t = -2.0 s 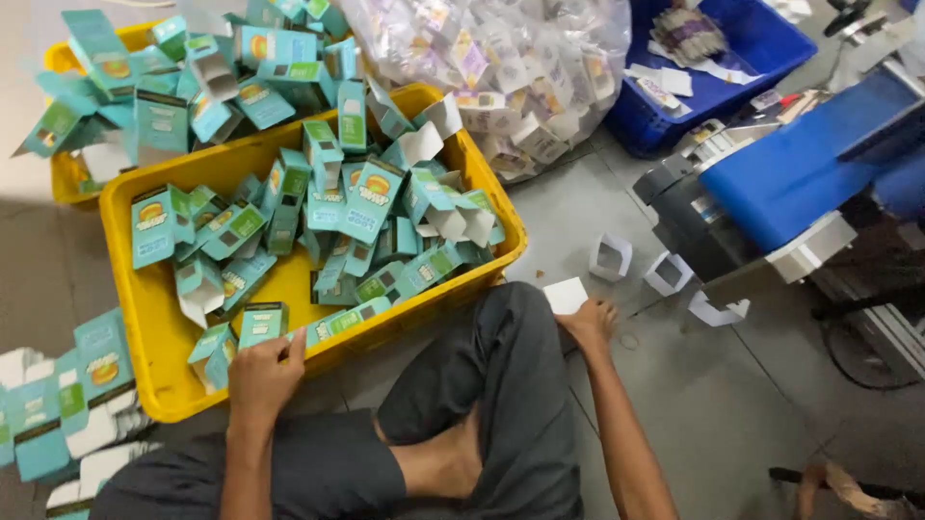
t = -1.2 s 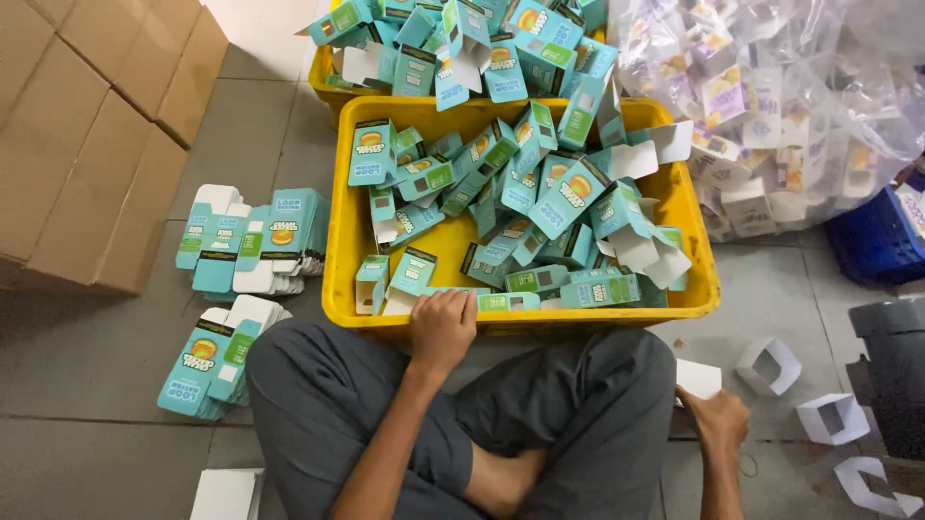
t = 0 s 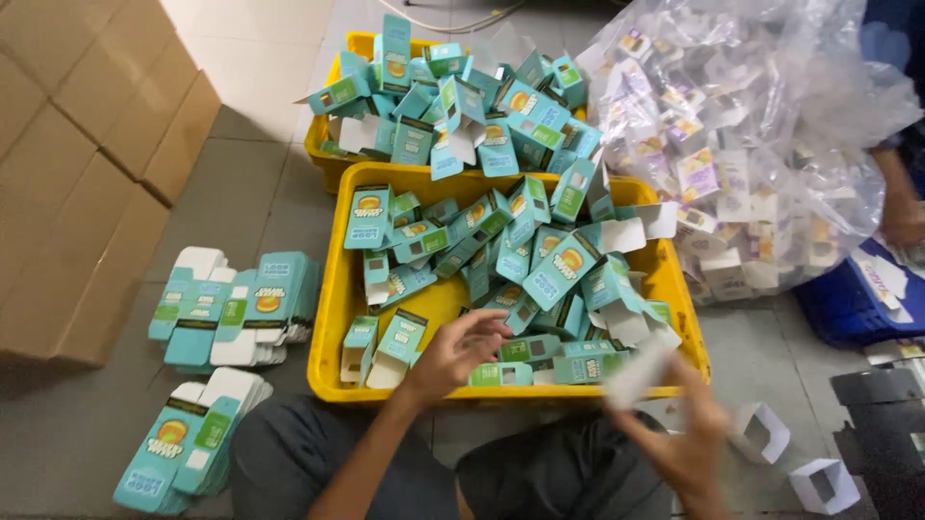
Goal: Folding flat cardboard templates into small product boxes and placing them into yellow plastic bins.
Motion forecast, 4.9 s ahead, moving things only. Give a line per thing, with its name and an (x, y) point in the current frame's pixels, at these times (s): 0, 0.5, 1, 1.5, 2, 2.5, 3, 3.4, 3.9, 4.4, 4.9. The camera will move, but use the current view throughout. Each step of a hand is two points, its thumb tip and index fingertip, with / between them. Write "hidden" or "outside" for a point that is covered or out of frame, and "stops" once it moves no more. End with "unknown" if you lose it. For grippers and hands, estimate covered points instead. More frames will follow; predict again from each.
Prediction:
stack of white cards: (640, 370) (417, 256) (409, 260) (418, 263) (414, 255) (432, 271) (443, 283) (416, 262) (420, 250) stops
left hand: (496, 344)/(508, 317) (447, 271)/(441, 269) (428, 281)/(425, 261) (426, 277)/(429, 241) (412, 278)/(398, 221) (427, 286)/(420, 222) (433, 296)/(436, 237) (411, 285)/(411, 234) (405, 256)/(405, 246) (403, 262)/(401, 259) (420, 289)/(407, 216)
right hand: (617, 411)/(667, 353) (417, 292)/(417, 219) (407, 288)/(397, 228) (405, 283)/(414, 233) (434, 256)/(417, 244) (459, 271)/(445, 269) (454, 272)/(437, 266) (425, 264)/(419, 265) (437, 255)/(432, 254) (412, 294)/(411, 221) (419, 288)/(422, 229)

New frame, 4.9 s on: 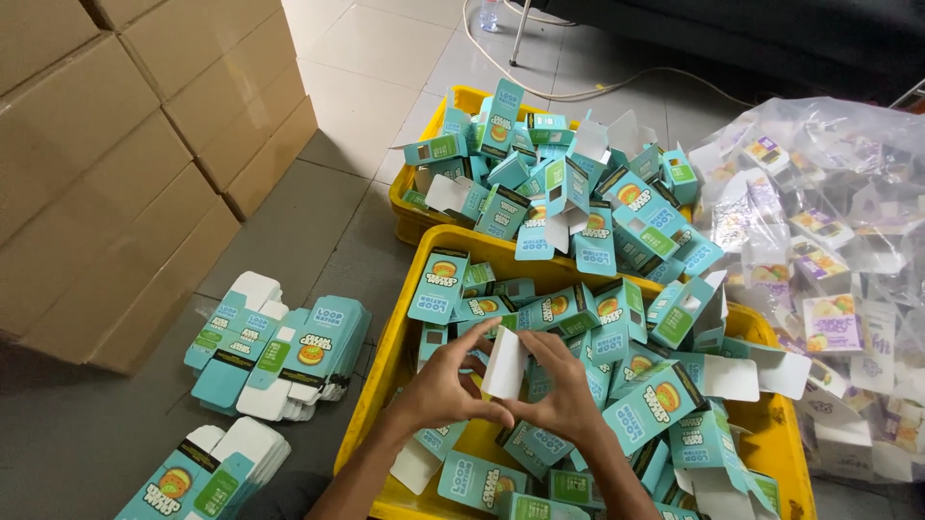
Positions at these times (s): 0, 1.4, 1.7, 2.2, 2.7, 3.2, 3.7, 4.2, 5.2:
left hand: (512, 429)/(503, 317) (521, 423)/(517, 324) (493, 358)/(496, 339) (490, 366)/(490, 357) (482, 362)/(480, 354) (483, 366)/(481, 358) (489, 369)/(479, 374) (483, 363)/(478, 373) (485, 359)/(485, 358)
right hand: (499, 405)/(516, 333) (526, 358)/(504, 356) (530, 356)/(519, 338) (519, 382)/(513, 392) (508, 399)/(517, 329) (508, 401)/(515, 335) (513, 376)/(503, 372) (509, 371)/(501, 368) (511, 361)/(508, 365)

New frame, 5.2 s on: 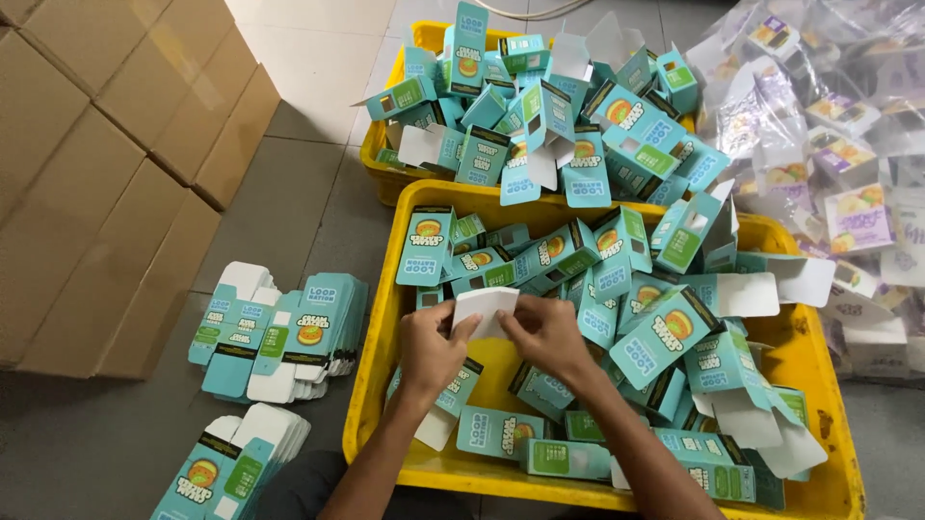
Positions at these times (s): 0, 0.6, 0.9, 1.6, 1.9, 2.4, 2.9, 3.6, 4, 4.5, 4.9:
stack of white cards: (486, 312) (487, 315) (487, 323) (494, 319) (497, 317) (493, 314) (503, 313) (490, 315) (495, 317) (490, 321) (501, 326)
left hand: (474, 316)/(474, 314) (476, 317)/(477, 310) (482, 321)/(461, 347) (484, 323)/(481, 318) (483, 324)/(484, 316) (479, 320)/(478, 314) (487, 324)/(491, 318) (482, 319)/(479, 313) (476, 323)/(474, 311) (466, 306)/(479, 308) (476, 310)/(489, 311)
right hand: (502, 314)/(500, 318) (506, 338)/(505, 345) (503, 356)/(509, 372) (497, 337)/(506, 356) (495, 336)/(504, 356) (516, 315)/(509, 299) (514, 309)/(508, 304) (495, 328)/(489, 314) (490, 324)/(488, 314) (477, 334)/(477, 321) (483, 329)/(486, 324)

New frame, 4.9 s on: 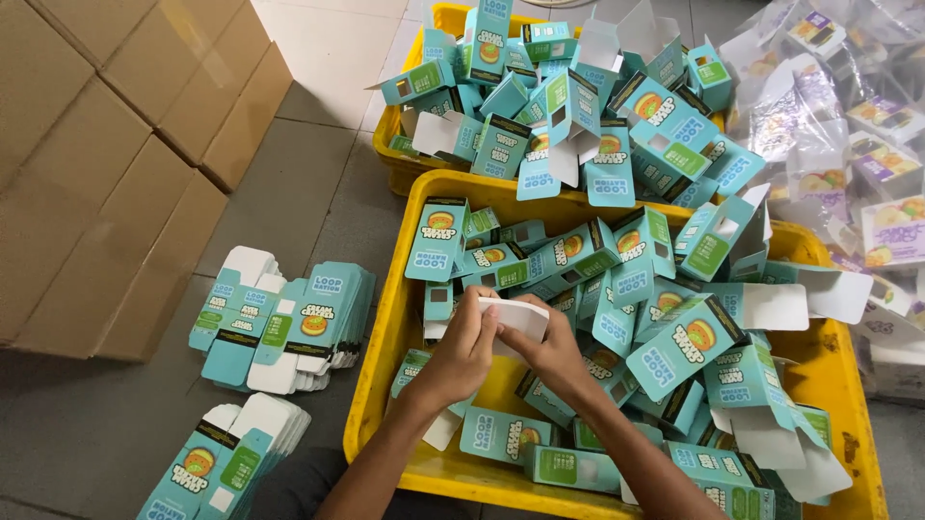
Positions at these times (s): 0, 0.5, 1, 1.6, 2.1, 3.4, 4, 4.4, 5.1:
stack of white cards: (515, 324) (513, 329) (511, 324) (507, 330) (501, 327) (493, 343) (484, 334) (491, 328) (483, 341)
left hand: (490, 306)/(503, 308) (488, 311)/(506, 310) (488, 312)/(491, 318) (485, 327)/(476, 341) (490, 325)/(477, 348) (471, 365)/(462, 386) (467, 350)/(449, 380) (476, 338)/(460, 369) (456, 344)/(445, 354)
right hand: (495, 325)/(499, 320) (496, 335)/(504, 337) (505, 334)/(519, 346) (500, 338)/(517, 356) (502, 334)/(510, 339) (493, 346)/(500, 357) (486, 357)/(498, 361) (494, 342)/(501, 356) (483, 356)/(479, 347)

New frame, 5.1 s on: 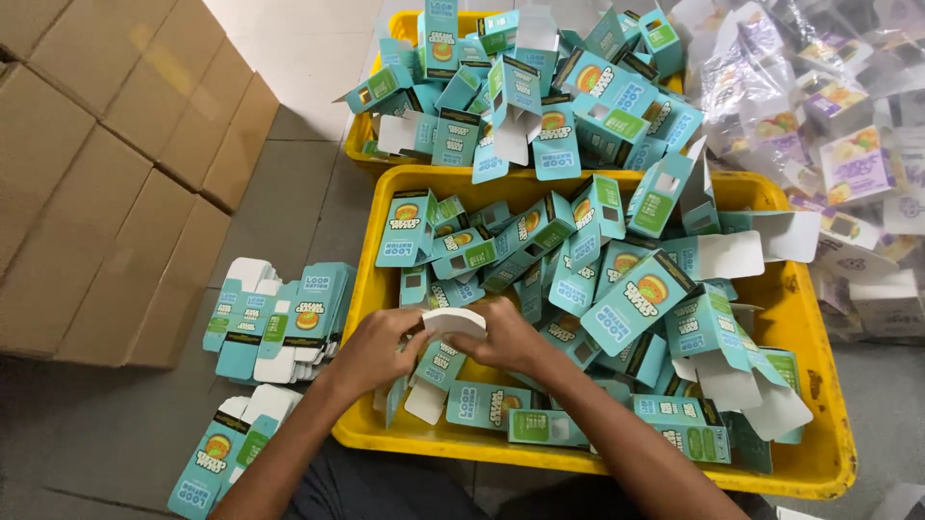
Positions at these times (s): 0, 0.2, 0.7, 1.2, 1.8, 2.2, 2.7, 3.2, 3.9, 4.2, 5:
left hand: (427, 328)/(418, 339) (423, 330)/(410, 341) (425, 326)/(429, 327) (427, 324)/(430, 321) (418, 322)/(419, 325) (419, 322)/(419, 328) (421, 320)/(430, 320) (427, 320)/(434, 323) (437, 317)/(435, 324) (444, 320)/(442, 315) (422, 347)/(430, 346)
right hand: (455, 338)/(453, 330) (455, 327)/(450, 306) (457, 318)/(449, 318) (451, 343)/(446, 298) (446, 361)/(435, 297) (453, 358)/(431, 297) (448, 321)/(439, 321) (452, 315)/(446, 323) (454, 315)/(459, 339) (459, 311)/(460, 331) (452, 321)/(450, 283)

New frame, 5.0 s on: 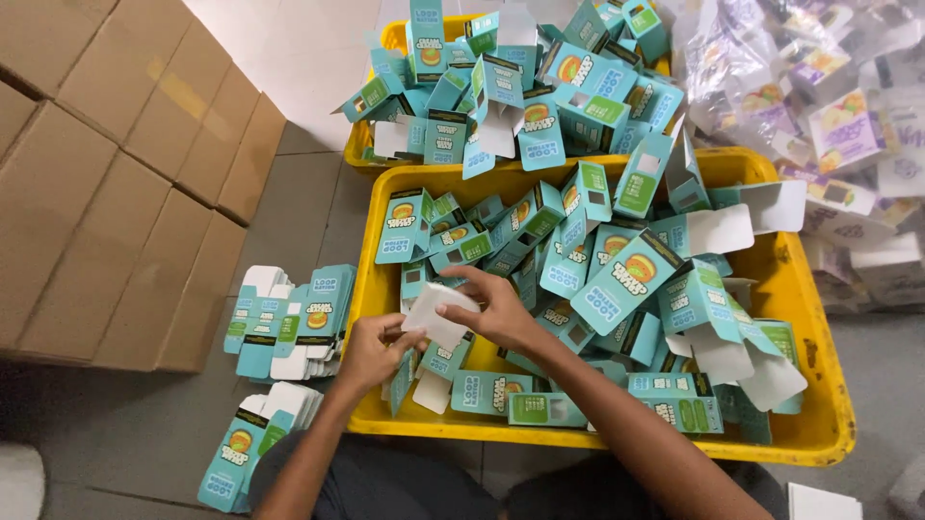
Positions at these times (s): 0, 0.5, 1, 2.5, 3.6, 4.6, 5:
stack of white cards: (439, 315) (536, 374) outside (490, 470) (429, 434) hidden hidden
teal product box: (415, 280) (415, 280) (415, 280) (426, 271) (388, 231) (415, 204) (393, 215)
single white card insert: hidden hidden hidden hidden hidden (449, 186) (413, 216)
left hand: (419, 337)/(426, 335) (440, 391)/(430, 354) (413, 379)/(410, 373) (444, 278)/(429, 283) (370, 225)/(394, 210) (429, 246)/(406, 195) (429, 246)/(399, 208)
right hand: (443, 310)/(441, 274) (557, 369)/(557, 353) outside (505, 468)/(552, 430) unknown

